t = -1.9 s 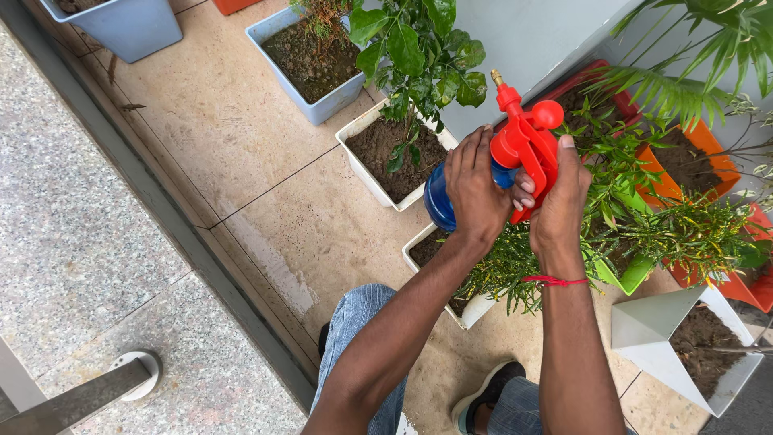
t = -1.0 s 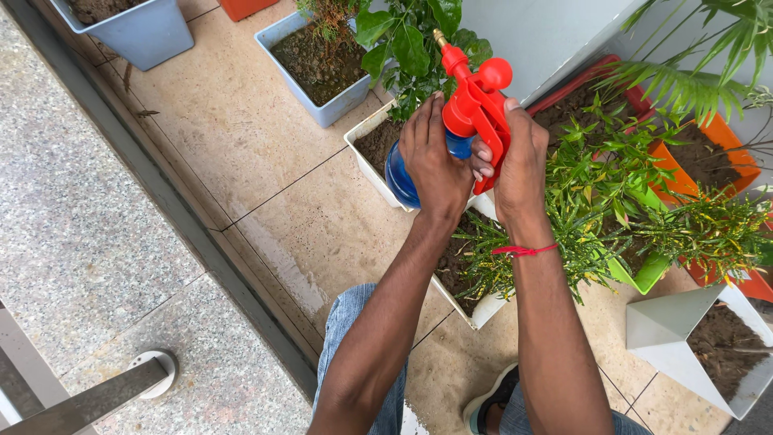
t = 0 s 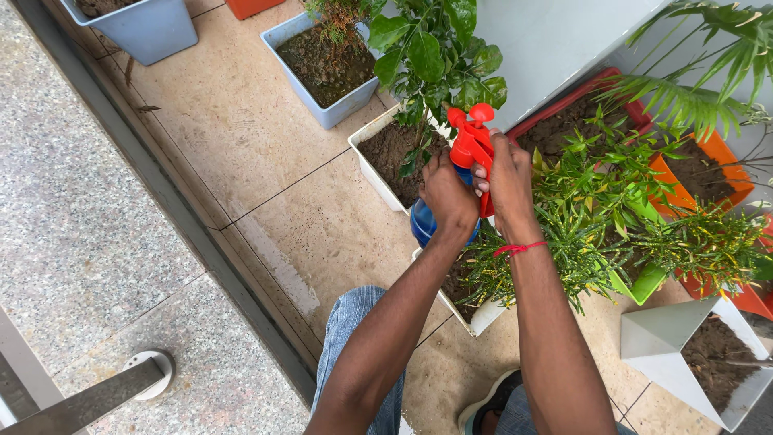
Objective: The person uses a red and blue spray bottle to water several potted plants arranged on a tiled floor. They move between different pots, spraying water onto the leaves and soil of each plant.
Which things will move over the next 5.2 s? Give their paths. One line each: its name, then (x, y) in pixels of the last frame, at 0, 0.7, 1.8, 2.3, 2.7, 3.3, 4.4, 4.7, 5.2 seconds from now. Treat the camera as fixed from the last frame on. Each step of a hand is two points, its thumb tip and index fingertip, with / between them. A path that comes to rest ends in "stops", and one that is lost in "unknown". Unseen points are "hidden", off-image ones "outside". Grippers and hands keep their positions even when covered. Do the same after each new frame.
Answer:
red and blue spray bottle: (460, 173) (461, 158) (523, 198) (521, 198) (524, 179) (698, 284) (760, 265) (716, 263) (716, 251)
left hand: (473, 184)/(447, 150) (471, 170)/(445, 129) (531, 219)/(513, 166) (527, 220)/(508, 166) (537, 202)/(526, 132) (670, 345)/(655, 222) (671, 298)/(715, 232) (645, 317)/(623, 231) (648, 315)/(625, 237)
right hand: (496, 130)/(480, 151) (509, 117)/(482, 136) (583, 171)/(551, 187) (583, 176)/(547, 195) (608, 155)/(561, 157) outside outside outside outside

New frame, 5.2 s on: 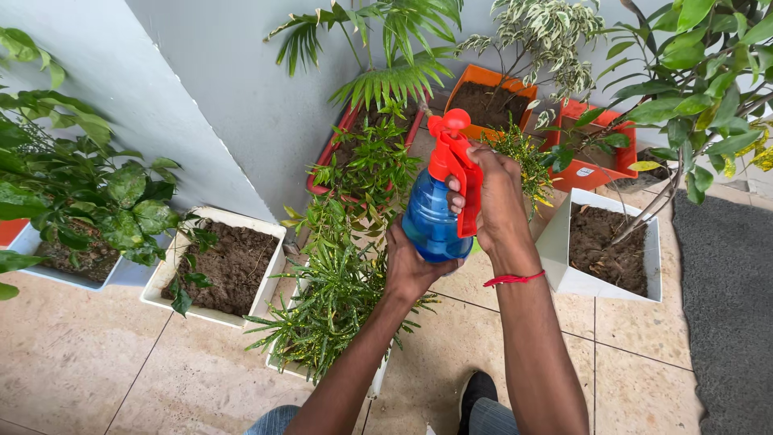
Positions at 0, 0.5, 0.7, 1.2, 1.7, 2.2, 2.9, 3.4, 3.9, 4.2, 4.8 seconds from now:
red and blue spray bottle: (441, 187) (440, 184) (447, 178) (434, 170) (402, 171) (396, 165) (323, 164) (301, 379) (357, 428) (370, 418) (378, 400)
left hand: (460, 265)/(401, 212) (459, 262)/(398, 211) (460, 257)/(401, 204) (455, 250)/(390, 196) (429, 250)/(366, 199) (418, 241)/(360, 191) (336, 217)/(309, 168) (278, 367)/(291, 318) (362, 434)/(349, 382) (372, 430)/(361, 381) (379, 414)/(364, 367)
right hand: (474, 148)/(457, 153) (472, 138)/(454, 157) (488, 130)/(461, 142) (471, 132)/(450, 117) (425, 134)/(409, 118) (415, 136)/(405, 115) (342, 226)/(357, 132) outside/(313, 359) outside/(379, 400) outside/(375, 395) outside/(382, 379)

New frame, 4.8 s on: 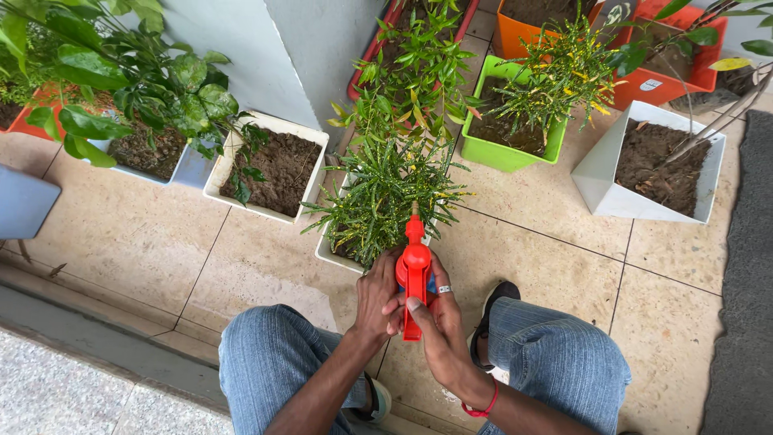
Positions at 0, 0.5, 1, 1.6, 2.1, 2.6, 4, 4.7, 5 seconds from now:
red and blue spray bottle: (415, 273) (419, 275) (467, 261) (519, 139) (484, 118) (463, 119) (439, 132) (433, 128) (458, 82)
left hand: (415, 289)/(401, 248) (416, 286)/(405, 248) (454, 273)/(448, 233) (527, 166)/(497, 123) (504, 134)/(471, 102) (483, 138)/(454, 112) (446, 149)/(424, 127) (440, 140)/(426, 120) (479, 114)/(444, 55)
right hand: (410, 297)/(421, 252) (417, 304)/(430, 252) (474, 295)/(487, 244) (549, 90)/(522, 80) (510, 68)/(496, 75) (473, 67)/(462, 84) (439, 80)/(429, 98) (440, 72)/(427, 91) (489, 25)/(468, 43)

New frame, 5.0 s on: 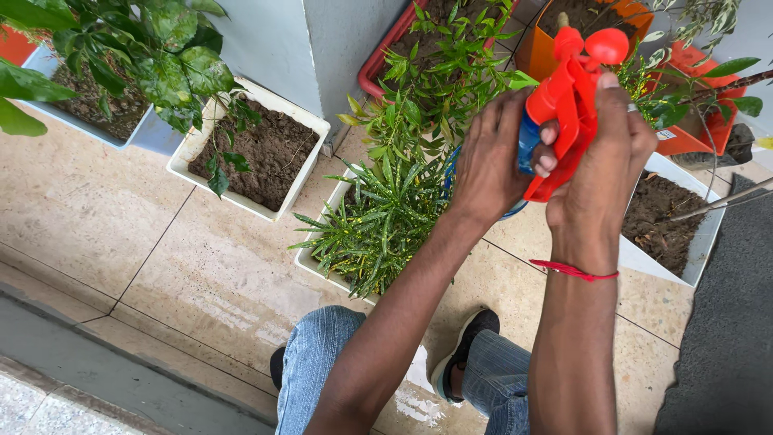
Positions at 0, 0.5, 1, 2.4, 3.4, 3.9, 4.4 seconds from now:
red and blue spray bottle: (537, 126) (561, 94) (611, 64) (574, 89) (606, 97) (692, 95) (666, 44)
left hand: (540, 160)/(524, 87) (547, 129)/(532, 63) (583, 90)/(589, 30) (531, 109)/(551, 53) (572, 119)/(583, 57) (627, 187)/(618, 76) (613, 109)/(627, 41)
right hand: (614, 77)/(573, 89) (638, 19)/(588, 42) outside (623, 49)/(629, 27) (690, 42)/(681, 17) outside (725, 31)/(717, 19)

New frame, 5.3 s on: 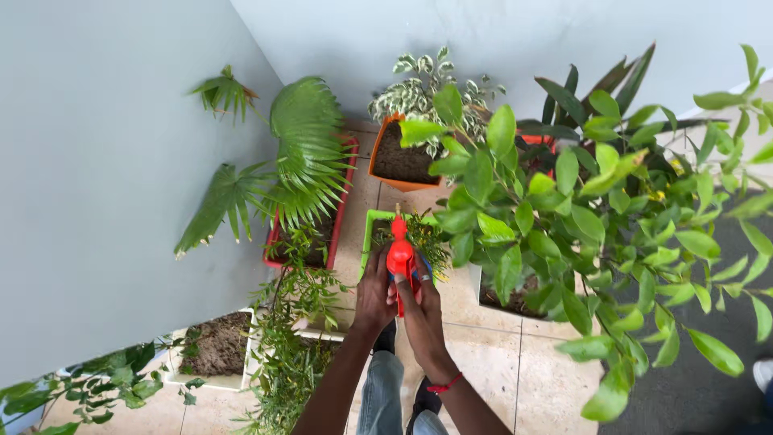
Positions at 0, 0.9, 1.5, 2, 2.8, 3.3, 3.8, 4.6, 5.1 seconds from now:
red and blue spray bottle: (402, 266) (407, 157) (372, 184) (329, 190) (322, 178) (319, 191) (318, 197) (316, 189) (296, 162)
left hand: (400, 286)/(389, 245) (395, 180)/(402, 142) (373, 211)/(368, 173) (332, 213)/(324, 195) (325, 204)/(316, 178) (321, 216)/(313, 194) (323, 222)/(313, 194) (317, 213)/(311, 196) (278, 207)/(280, 204)
right hand: (400, 279)/(408, 251) (405, 153)/(418, 144) (368, 181)/(379, 174) (317, 182)/(328, 172) (316, 174)/(326, 166) (310, 179)/(318, 173) (309, 196)/(323, 182) (296, 180)/(313, 169) (272, 166)/(298, 160)

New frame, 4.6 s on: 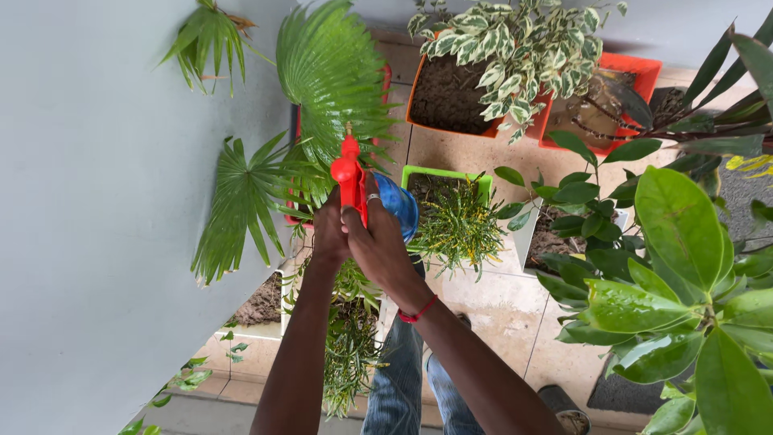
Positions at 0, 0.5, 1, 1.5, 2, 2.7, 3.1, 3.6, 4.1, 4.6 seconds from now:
red and blue spray bottle: (367, 193) (353, 210) (346, 226) (352, 236) (338, 225) (271, 220) (263, 339) (236, 346) (217, 380) (306, 404)
left hand: (368, 216)/(356, 189) (325, 252)/(323, 236) (311, 237)/(341, 233) (324, 250)/(334, 258) (297, 241)/(320, 238) (208, 240)/(246, 240) (200, 384)/(239, 368) (148, 426)/(197, 402) outside outside
right hand: (346, 211)/(364, 172) (321, 244)/(349, 191) (342, 248)/(351, 222) (399, 227)/(392, 227) (396, 219)/(380, 224) (348, 212)/(340, 217) (338, 299)/(333, 301) (327, 295)/(324, 290) (312, 312)/(315, 306) (377, 339)/(373, 341)

